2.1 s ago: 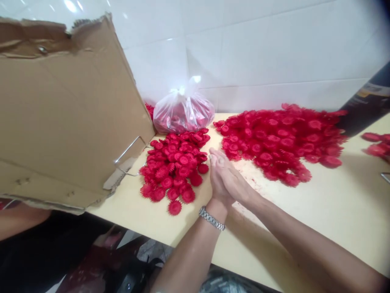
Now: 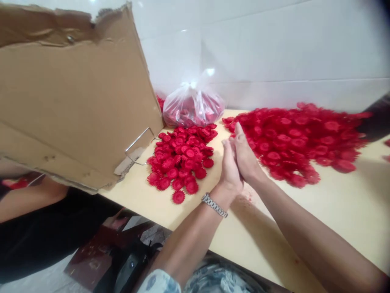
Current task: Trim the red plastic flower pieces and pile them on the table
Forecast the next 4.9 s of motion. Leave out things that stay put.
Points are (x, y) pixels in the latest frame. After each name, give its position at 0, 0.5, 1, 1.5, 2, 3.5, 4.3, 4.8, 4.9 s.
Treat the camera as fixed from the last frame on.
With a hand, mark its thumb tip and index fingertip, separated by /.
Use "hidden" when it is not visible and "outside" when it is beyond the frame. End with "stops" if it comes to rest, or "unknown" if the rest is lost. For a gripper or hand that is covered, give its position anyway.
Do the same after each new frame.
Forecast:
stack of red plastic flower pieces: hidden hidden hidden (245, 164) (240, 171) (253, 181) (253, 182) (259, 173) (254, 172)
left hand: (224, 140)/(245, 131) (231, 140)/(246, 132) (235, 141)/(248, 131) (243, 150)/(256, 147) (243, 154)/(248, 145) (254, 174)/(246, 183) (254, 178)/(251, 186) (258, 173)/(254, 180) (259, 174)/(254, 180)
right hand: (237, 139)/(235, 124) (238, 141)/(233, 127) (246, 138)/(240, 124) (254, 130)/(242, 125) (243, 173)/(242, 169) (255, 176)/(264, 190) (256, 174)/(263, 183) (264, 164)/(265, 177) (263, 164)/(262, 176)

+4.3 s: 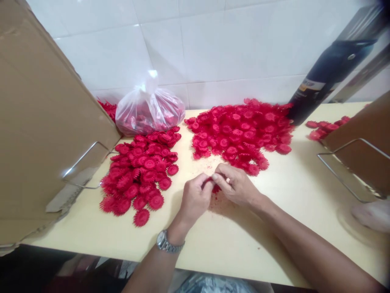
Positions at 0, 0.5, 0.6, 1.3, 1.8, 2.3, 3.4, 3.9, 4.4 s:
stack of red plastic flower pieces: (213, 185) (216, 175) (212, 174) (216, 180) (214, 182) (215, 172) (209, 174) (210, 178) (212, 177)
left hand: (213, 180)/(212, 189) (215, 175)/(214, 182) (216, 176)/(214, 182) (216, 178)/(213, 184) (211, 179)/(208, 189) (212, 175)/(211, 183) (208, 174)/(207, 179) (207, 172)/(204, 185) (200, 168)/(212, 170)
right hand: (214, 176)/(221, 184) (216, 166)/(221, 178) (217, 166)/(220, 176) (217, 168)/(222, 180) (214, 175)/(216, 180) (218, 166)/(220, 175) (212, 172)/(214, 178) (211, 174)/(215, 184) (212, 174)/(214, 178)

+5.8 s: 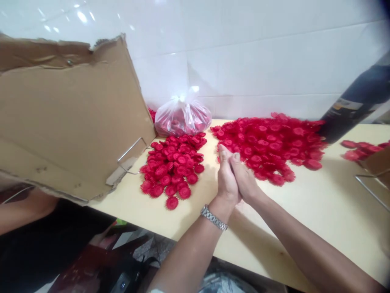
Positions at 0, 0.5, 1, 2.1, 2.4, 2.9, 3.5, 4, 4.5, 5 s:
stack of red plastic flower pieces: hidden hidden (241, 181) (237, 176) (236, 179) (233, 179) (234, 178) stops
left hand: (226, 153)/(235, 145) (232, 153)/(237, 143) (234, 160)/(244, 158) (235, 167)/(246, 167) (235, 169)/(244, 168) (233, 168)/(240, 165) (234, 169)/(239, 168) (239, 175)/(238, 179) (236, 168)/(238, 179) (236, 169)/(241, 181)
right hand: (233, 152)/(218, 145) (238, 148)/(228, 145) (241, 144)/(237, 136) (234, 176)/(236, 176) (238, 173)/(233, 175) (237, 172)/(234, 174) (263, 147)/(261, 149) (250, 167)/(244, 168) (236, 179)/(238, 177) (238, 178)/(237, 181)

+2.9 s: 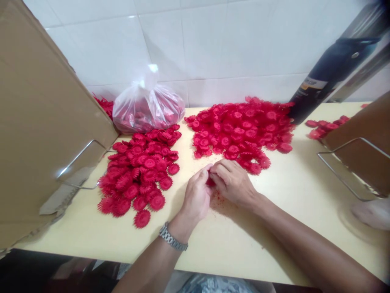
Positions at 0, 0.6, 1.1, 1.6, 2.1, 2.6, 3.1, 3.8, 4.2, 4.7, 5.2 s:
stack of red plastic flower pieces: (210, 180) (211, 179) (210, 182) (213, 183) (214, 181) (214, 179) (214, 177) (216, 180) (214, 177) (219, 185) (216, 181)
left hand: (209, 168)/(216, 162) (210, 169)/(215, 166) (216, 175)/(215, 179) (213, 168)/(216, 179) (212, 168)/(219, 180) (218, 173)/(220, 178) (213, 169)/(217, 175) (218, 175)/(220, 178) (215, 177)/(217, 181) (221, 181)/(224, 188) (215, 174)/(221, 179)
right hand: (214, 171)/(211, 174) (239, 138)/(237, 140) (227, 163)/(221, 165) (213, 181)/(215, 178) (216, 178)/(215, 181) (218, 171)/(219, 179) (225, 163)/(222, 156) (224, 165)/(220, 169) (215, 179)/(214, 175) (248, 147)/(242, 150) (216, 180)/(216, 179)

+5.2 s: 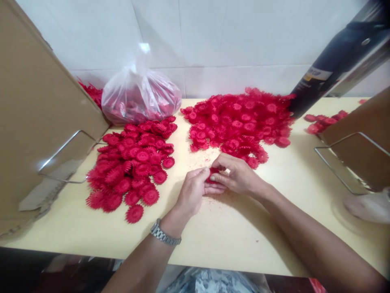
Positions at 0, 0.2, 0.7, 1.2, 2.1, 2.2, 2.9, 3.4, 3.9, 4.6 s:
left hand: (212, 168)/(218, 174) (212, 169)/(217, 173) (215, 170)/(217, 178) (214, 168)/(217, 174) (215, 174)/(214, 182) (215, 176)/(217, 183) (218, 174)/(221, 176) (215, 177)/(215, 179) (216, 179)/(218, 180) (215, 175)/(220, 174)
right hand: (213, 174)/(213, 174) (215, 169)/(212, 174) (244, 144)/(235, 142) (212, 169)/(212, 173) (221, 161)/(217, 166) (234, 149)/(228, 151) (216, 171)/(214, 174) (221, 162)/(215, 167) (252, 140)/(243, 135) (218, 172)/(212, 173)

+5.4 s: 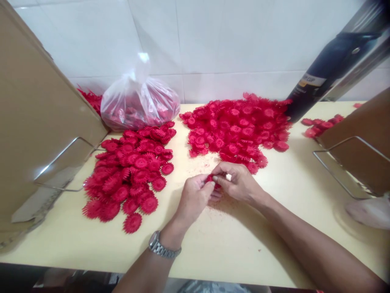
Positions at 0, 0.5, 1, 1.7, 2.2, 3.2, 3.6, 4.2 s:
stack of red plastic flower pieces: (211, 181) (208, 178) (207, 183) (202, 177) (213, 181) (209, 184) (209, 184) (211, 190)
left hand: (216, 184)/(220, 183) (210, 172)/(210, 182) (207, 169)/(205, 185) (210, 177)/(204, 171) (207, 173)/(217, 172) (216, 179)/(217, 179) (213, 176)/(211, 188) (206, 170)/(214, 194)
right hand: (216, 177)/(213, 180) (209, 180)/(213, 178) (206, 185)/(211, 181) outside (388, 214)/(377, 192) (228, 194)/(214, 178) (230, 184)/(216, 179) (210, 181)/(210, 182)

